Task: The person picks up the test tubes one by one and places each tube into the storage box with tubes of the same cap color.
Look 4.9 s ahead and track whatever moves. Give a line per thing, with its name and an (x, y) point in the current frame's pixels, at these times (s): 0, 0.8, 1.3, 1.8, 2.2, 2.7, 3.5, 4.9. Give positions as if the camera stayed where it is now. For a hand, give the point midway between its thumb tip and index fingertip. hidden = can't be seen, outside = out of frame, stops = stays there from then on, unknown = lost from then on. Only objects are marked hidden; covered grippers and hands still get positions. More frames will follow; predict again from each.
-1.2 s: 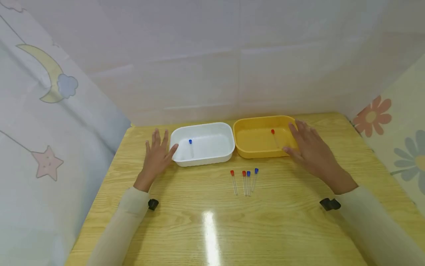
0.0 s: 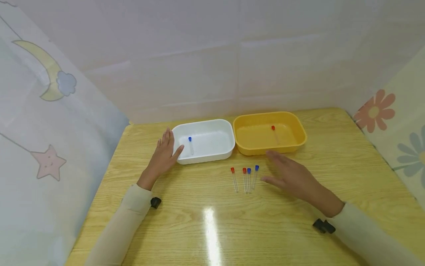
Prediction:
right hand: (270, 166) (262, 174) (262, 175) (261, 177) (261, 178) (258, 178) (257, 178) unknown

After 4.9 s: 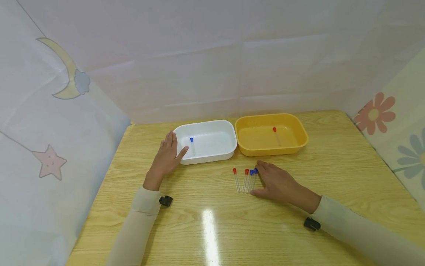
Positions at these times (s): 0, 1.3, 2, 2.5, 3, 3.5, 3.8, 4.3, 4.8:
clear test tube with blue cap: hidden (253, 172) (245, 158) (238, 151) (231, 146) (224, 142) (219, 141) (212, 140) (207, 141)

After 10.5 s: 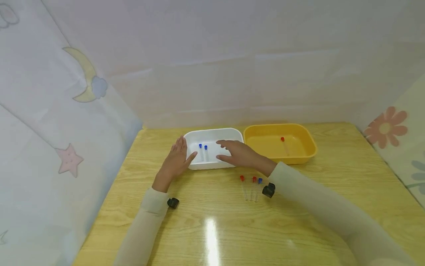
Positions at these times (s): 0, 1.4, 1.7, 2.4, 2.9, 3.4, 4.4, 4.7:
right hand: (221, 151) (242, 165) (246, 169) (254, 176) (258, 180) (261, 186) (264, 192) (264, 193)

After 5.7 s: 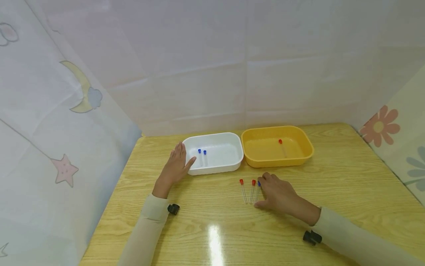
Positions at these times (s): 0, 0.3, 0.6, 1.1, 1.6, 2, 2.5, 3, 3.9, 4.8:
clear test tube with blue cap: (258, 193) (258, 193) (258, 192) (260, 190) (258, 191) (257, 191) (254, 188) (249, 185) (240, 178) (231, 170)
right hand: (262, 195) (263, 195) (262, 194) (263, 192) (262, 193) (260, 193) (258, 189) (252, 185) (244, 178) (234, 170)

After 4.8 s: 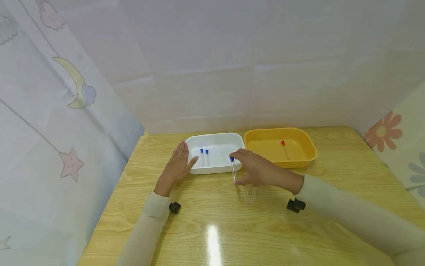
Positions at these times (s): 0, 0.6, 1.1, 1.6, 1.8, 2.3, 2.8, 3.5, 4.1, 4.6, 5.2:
clear test tube with blue cap: (234, 170) (229, 164) (225, 160) (220, 154) (219, 153) (217, 153) (214, 152) (212, 154) (212, 156) stops
right hand: (237, 171) (232, 165) (228, 161) (223, 155) (222, 153) (220, 153) (217, 152) (215, 155) (215, 157) stops

